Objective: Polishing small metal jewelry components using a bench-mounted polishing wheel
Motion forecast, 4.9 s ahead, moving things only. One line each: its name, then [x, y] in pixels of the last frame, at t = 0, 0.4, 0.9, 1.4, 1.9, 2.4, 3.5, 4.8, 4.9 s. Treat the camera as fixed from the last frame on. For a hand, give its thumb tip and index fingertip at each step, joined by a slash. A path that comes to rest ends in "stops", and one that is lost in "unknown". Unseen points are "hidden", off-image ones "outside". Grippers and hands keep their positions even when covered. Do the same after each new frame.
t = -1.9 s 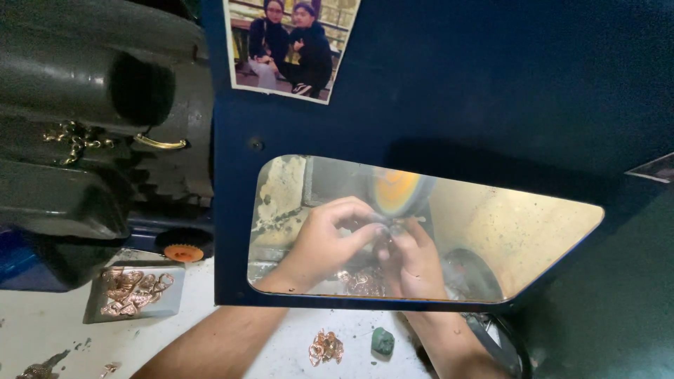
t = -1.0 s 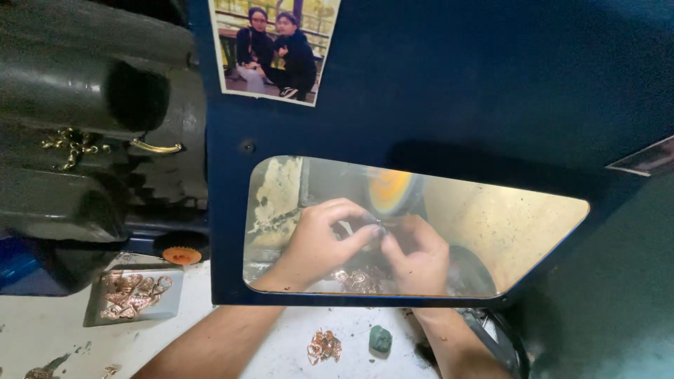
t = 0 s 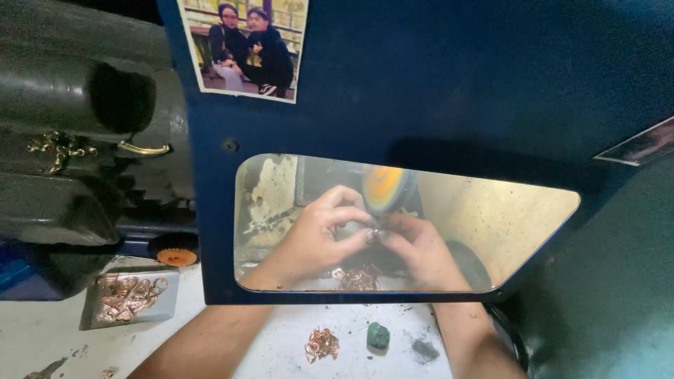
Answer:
small rose-gold jewelry piece: [376, 231] [374, 222] [373, 220] [373, 220] [374, 219] [368, 236] [346, 199] [362, 215] [361, 215]
green polishing compound block: [378, 336] [378, 336] [378, 336] [378, 336] [378, 336] [378, 336] [371, 220] [372, 349] [372, 349]
left hand: [371, 233]/[376, 225] [365, 222]/[367, 213] [368, 218]/[368, 210] [369, 218]/[370, 213] [364, 222]/[369, 213] [363, 232]/[368, 219] [339, 197]/[334, 183] [355, 209]/[355, 194] [356, 210]/[356, 196]
right hand: [370, 236]/[370, 227] [374, 224]/[370, 224] [376, 218]/[379, 219] [377, 216]/[386, 226] [372, 223]/[376, 235] [367, 246]/[367, 246] [356, 225]/[364, 221] [358, 228]/[359, 217] [358, 222]/[357, 219]

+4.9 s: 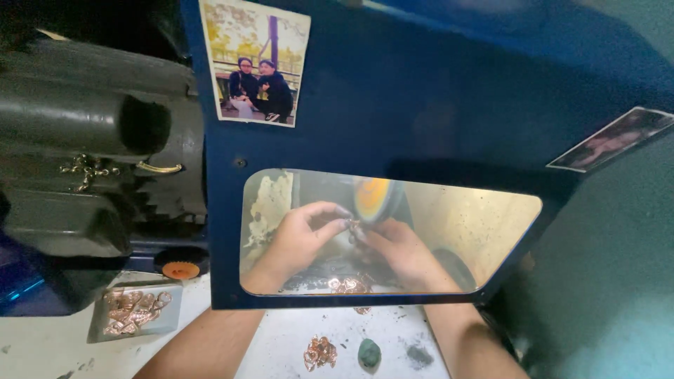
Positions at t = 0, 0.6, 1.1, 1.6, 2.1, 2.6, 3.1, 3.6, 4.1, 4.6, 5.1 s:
left hand: [349, 220]/[349, 207] [356, 214]/[353, 210] [355, 219]/[353, 218] [355, 222]/[354, 220] [352, 218]/[351, 215] [352, 220]/[351, 217] [352, 244]/[354, 223] [356, 228]/[354, 218] [362, 234]/[362, 229] [357, 228]/[358, 225] [360, 234]/[362, 230]
right hand: [351, 232]/[351, 230] [370, 226]/[366, 231] [376, 230]/[374, 237] [373, 234]/[366, 239] [375, 225]/[375, 236] [371, 230]/[371, 246] [372, 238]/[372, 235] [366, 228]/[368, 233] [366, 233]/[365, 236] [362, 227]/[358, 227] [365, 240]/[363, 239]

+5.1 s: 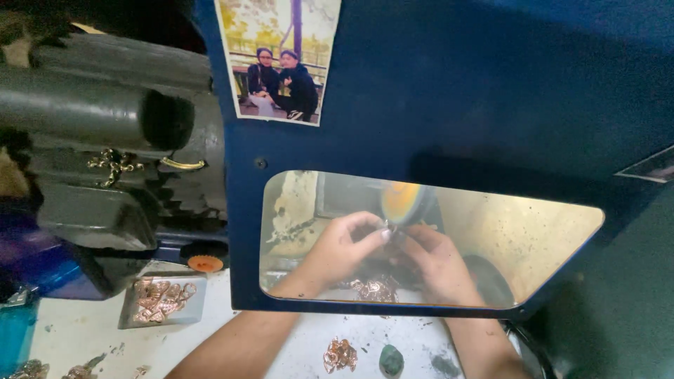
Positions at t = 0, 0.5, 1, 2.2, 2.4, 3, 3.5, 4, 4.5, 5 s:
left hand: [388, 235]/[390, 231] [388, 228]/[389, 222] [383, 231]/[388, 227] [387, 233]/[389, 224] [389, 231]/[387, 226] [383, 227]/[383, 219] [391, 237]/[398, 235] [393, 234]/[396, 230] [390, 224]/[393, 218] [384, 223]/[388, 216]
right hand: [393, 241]/[391, 240] [397, 229]/[397, 233] [383, 251]/[384, 240] [393, 235]/[397, 237] [401, 229]/[394, 231] [401, 235]/[400, 236] [408, 238]/[397, 234] [400, 236]/[402, 242] [400, 238]/[400, 235] [393, 230]/[397, 234]

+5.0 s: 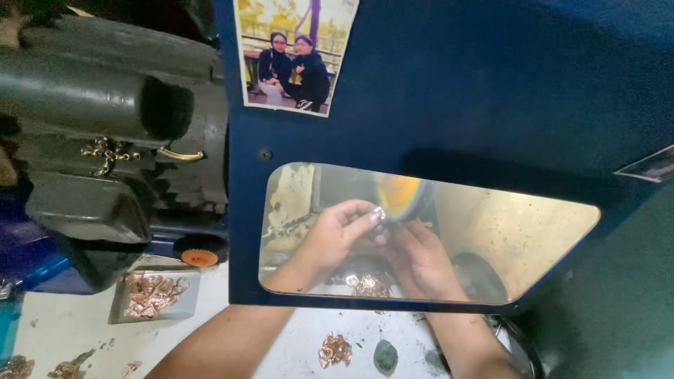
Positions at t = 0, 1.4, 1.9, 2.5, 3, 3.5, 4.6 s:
small rose-gold jewelry piece: [380, 214] [383, 223] [389, 244] [395, 252] hidden hidden hidden
left hand: [381, 218]/[385, 211] [385, 226]/[390, 230] [383, 254]/[385, 251] [388, 257]/[384, 256] [379, 224]/[375, 236] [377, 218]/[370, 233] [382, 235]/[388, 226]
right hand: [389, 225]/[392, 229] [393, 233]/[398, 238] [402, 254]/[397, 251] [411, 250]/[401, 248] [394, 275]/[392, 274] [358, 363]/[360, 332] [397, 245]/[389, 239]

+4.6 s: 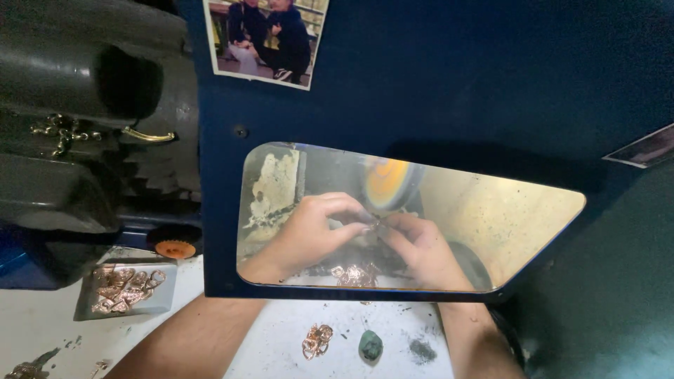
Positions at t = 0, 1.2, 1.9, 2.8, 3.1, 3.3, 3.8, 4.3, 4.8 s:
green polishing compound block: [370, 344] [375, 338] [368, 219] [368, 340] stops
small rose-gold jewelry piece: [376, 224] [357, 203] [346, 203] [361, 216] [366, 223] [367, 225] [364, 226] [372, 221] [373, 223]
left hand: [366, 226]/[372, 217] [347, 200]/[350, 194] [339, 199]/[340, 187] [355, 211]/[364, 209] [360, 221]/[370, 217] [362, 225]/[372, 222] [363, 220]/[369, 214] [371, 212]/[369, 206] [368, 217]/[371, 212]
right hand: [381, 236]/[373, 230] [378, 361]/[369, 341] [369, 222]/[381, 208] [369, 320]/[367, 313] [365, 231]/[367, 217] [367, 232]/[366, 222] [357, 232]/[362, 220] [375, 211]/[373, 212] [376, 212]/[376, 212]

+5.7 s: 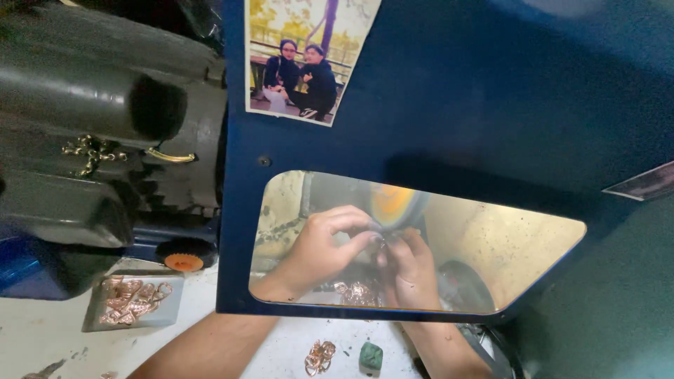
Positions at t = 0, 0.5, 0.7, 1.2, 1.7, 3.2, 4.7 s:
small rose-gold jewelry piece: [380, 239] [378, 236] [374, 235] [374, 237] [378, 232] [378, 247] [374, 225]
left hand: [376, 234]/[380, 233] [374, 234]/[373, 234] [369, 235]/[369, 235] [371, 233]/[381, 225] [375, 231]/[377, 225] [372, 246]/[381, 239] [371, 224]/[370, 216]
right hand: [389, 234]/[388, 238] [380, 239]/[385, 242] [376, 240]/[376, 236] [372, 241]/[372, 235] [380, 232]/[383, 234] [376, 248]/[370, 255] [378, 232]/[378, 234]

